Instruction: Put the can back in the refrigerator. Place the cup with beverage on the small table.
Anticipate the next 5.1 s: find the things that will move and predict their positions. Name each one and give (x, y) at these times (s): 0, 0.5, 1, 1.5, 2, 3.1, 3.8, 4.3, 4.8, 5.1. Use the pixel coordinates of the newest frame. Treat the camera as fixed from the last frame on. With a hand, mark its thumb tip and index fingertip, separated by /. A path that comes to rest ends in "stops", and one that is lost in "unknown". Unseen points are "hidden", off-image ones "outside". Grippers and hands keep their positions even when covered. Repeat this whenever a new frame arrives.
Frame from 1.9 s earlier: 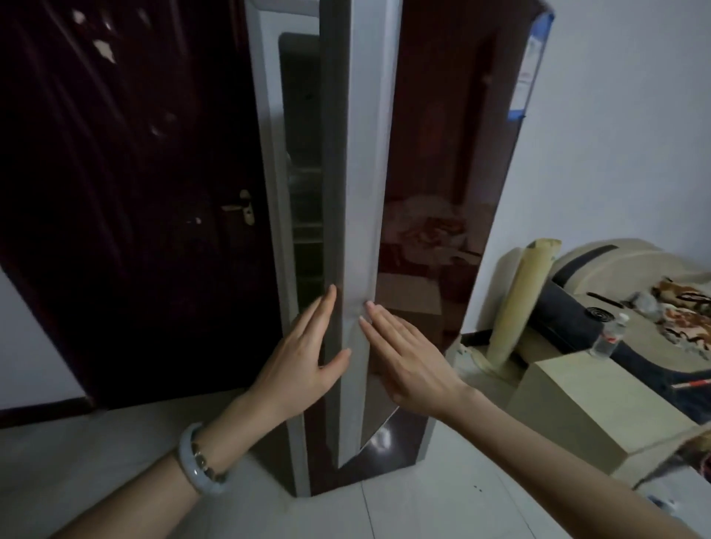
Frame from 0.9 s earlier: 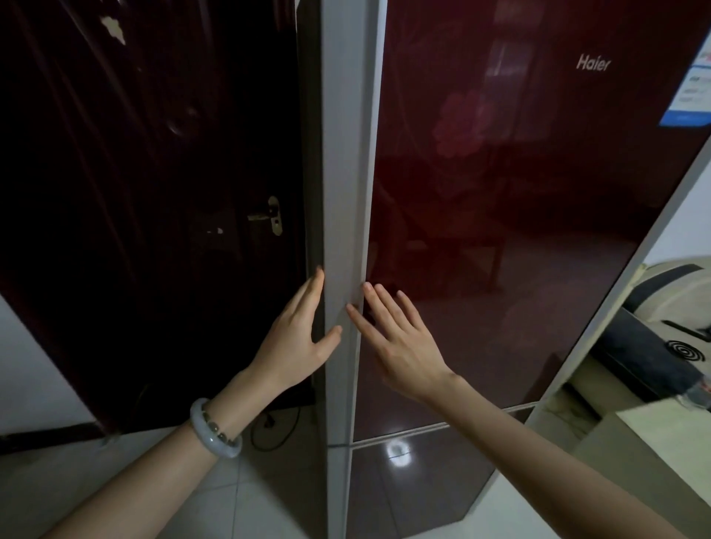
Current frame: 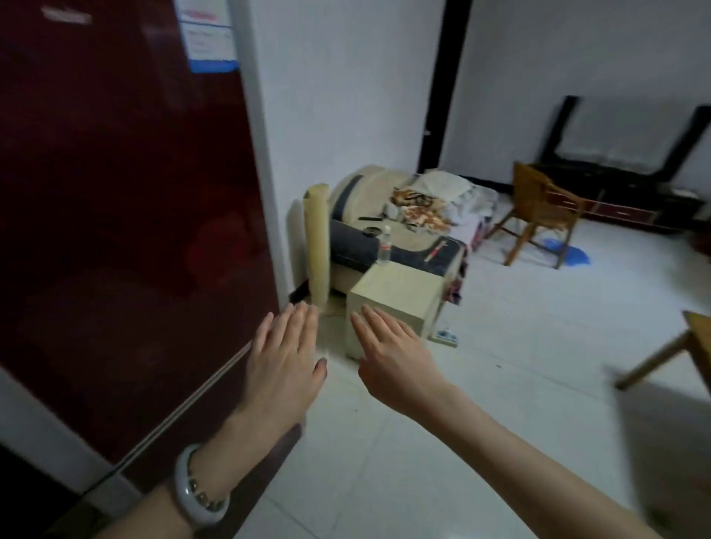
left hand: (320, 370)/(306, 314) (650, 475)/(646, 411) outside outside outside outside outside outside outside outside
right hand: (367, 372)/(360, 319) outside outside outside outside outside outside outside outside outside

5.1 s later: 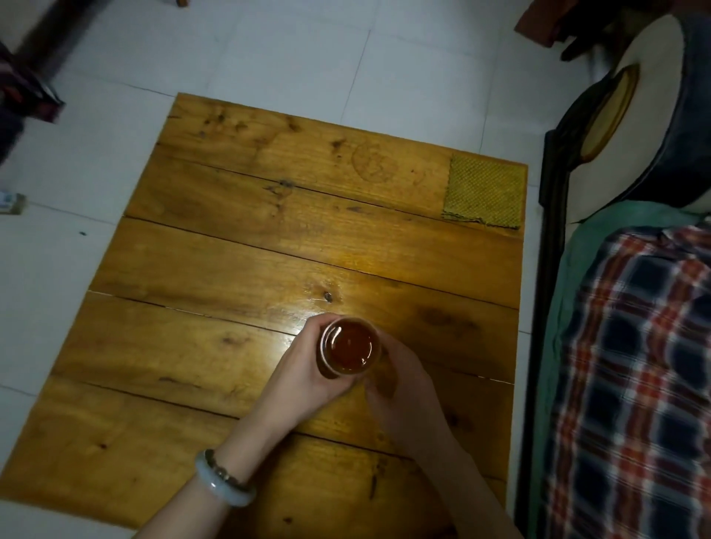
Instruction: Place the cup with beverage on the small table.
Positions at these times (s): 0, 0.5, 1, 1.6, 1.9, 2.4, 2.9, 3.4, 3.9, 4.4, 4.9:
clear cup of amber beverage: (349, 347) (192, 418) hidden hidden hidden hidden hidden hidden hidden outside outside
left hand: (366, 378)/(346, 318) outside/(153, 368) unknown
right hand: (362, 381)/(366, 329) (236, 519)/(178, 407) unknown

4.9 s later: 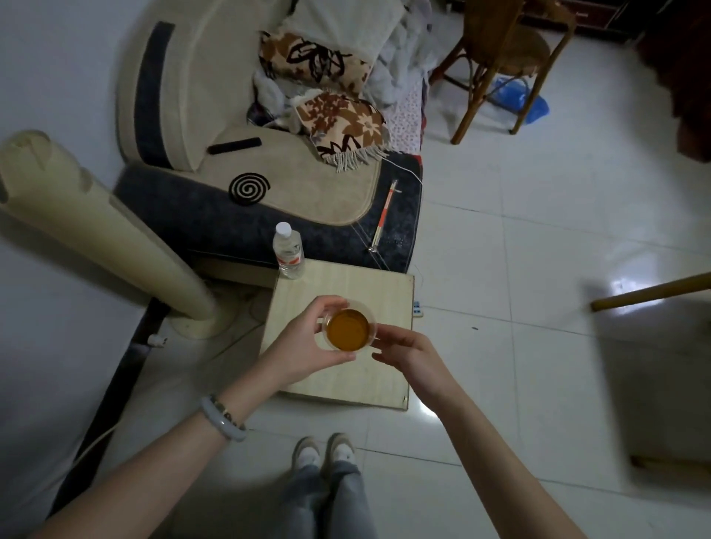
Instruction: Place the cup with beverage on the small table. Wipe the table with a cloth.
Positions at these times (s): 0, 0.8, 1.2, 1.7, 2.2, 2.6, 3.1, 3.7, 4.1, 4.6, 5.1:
left hand: (357, 356)/(349, 302) (349, 341)/(342, 308) (352, 339)/(345, 306) (345, 342)/(333, 300) (379, 341)/(397, 290) (554, 434)/(606, 385) outside outside outside outside outside
right hand: (383, 352)/(364, 326) (362, 335)/(354, 322) (365, 334)/(357, 321) (381, 339)/(379, 319) (465, 363)/(473, 321) (678, 507)/(705, 454) outside outside outside outside outside

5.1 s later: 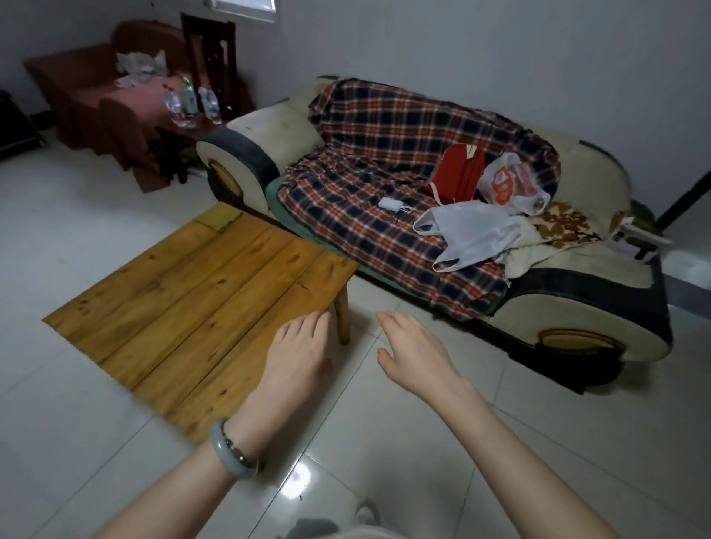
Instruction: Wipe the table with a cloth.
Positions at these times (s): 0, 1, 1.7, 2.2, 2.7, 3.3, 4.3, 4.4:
yellow-green cloth: (220, 217) (220, 217) (220, 217) (220, 217) (219, 217) (219, 225) (250, 272) (251, 281)
left hand: (319, 387)/(317, 328) (251, 239)/(234, 213) (213, 220)/(194, 206) (221, 224)/(211, 216) (221, 227)/(219, 229) (218, 223)/(215, 225) (260, 300)/(230, 302) (261, 305)/(229, 306)
right hand: (381, 343)/(376, 307) (272, 200)/(262, 182) (241, 179)/(230, 170) (236, 203)/(225, 197) (228, 222)/(217, 214) (226, 228)/(207, 223) (253, 283)/(242, 279) (254, 291)/(240, 288)

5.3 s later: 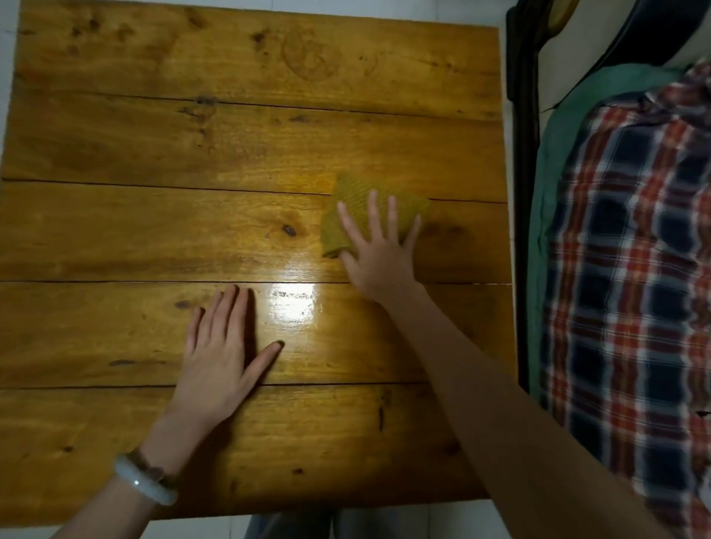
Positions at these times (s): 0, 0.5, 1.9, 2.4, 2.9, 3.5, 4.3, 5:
yellow-green cloth: (372, 217) (340, 308) (372, 223) (318, 357) (314, 203) (304, 303) (281, 344) (178, 337)
left hand: (280, 343)/(243, 288) (289, 354)/(245, 292) (253, 372)/(225, 325) (234, 377)/(208, 329) (216, 372)/(199, 328) (169, 386)/(143, 341) (155, 390)/(119, 345) (130, 408)/(101, 364)
right hand: (337, 250)/(344, 202) (344, 351)/(320, 306) (344, 254)/(344, 210) (331, 401)/(294, 358) (285, 236)/(284, 190) (311, 340)/(276, 299) (301, 389)/(250, 354) (190, 385)/(154, 354)

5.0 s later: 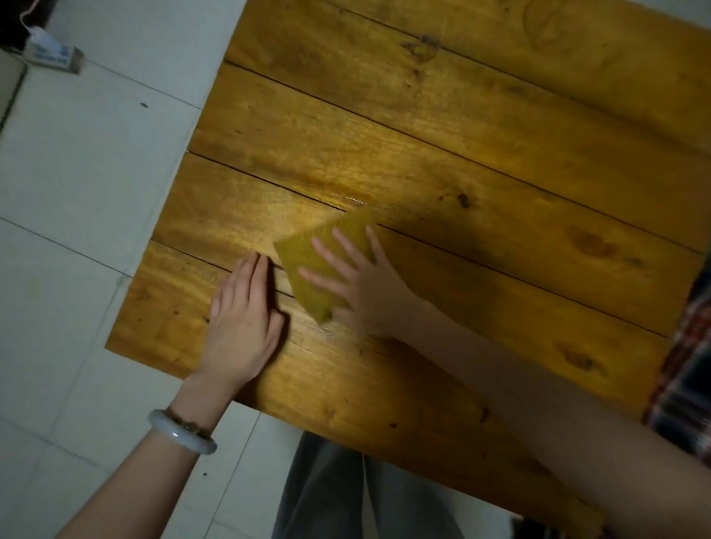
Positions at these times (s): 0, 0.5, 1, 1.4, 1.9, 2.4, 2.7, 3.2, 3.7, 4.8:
yellow-green cloth: (328, 262) (425, 218) (375, 305) (504, 180) (512, 297) (512, 308) (468, 348) (466, 348) (531, 310) (702, 85)
left hand: (278, 309)/(262, 260) (306, 308)/(284, 261) (289, 317)/(272, 271) (346, 318)/(328, 264) (360, 305)/(351, 253) (395, 324)/(388, 267) (430, 337)/(419, 285) (446, 298)/(446, 281) (508, 255)/(502, 250) (700, 8)/(690, 13)
right hand: (326, 309)/(303, 269) (403, 251)/(395, 203) (387, 349)/(356, 306) (464, 194)/(482, 154) (502, 335)/(488, 283) (461, 334)/(480, 285) (435, 392)/(442, 336) (521, 337)/(532, 319) (596, 292)/(601, 280) outside

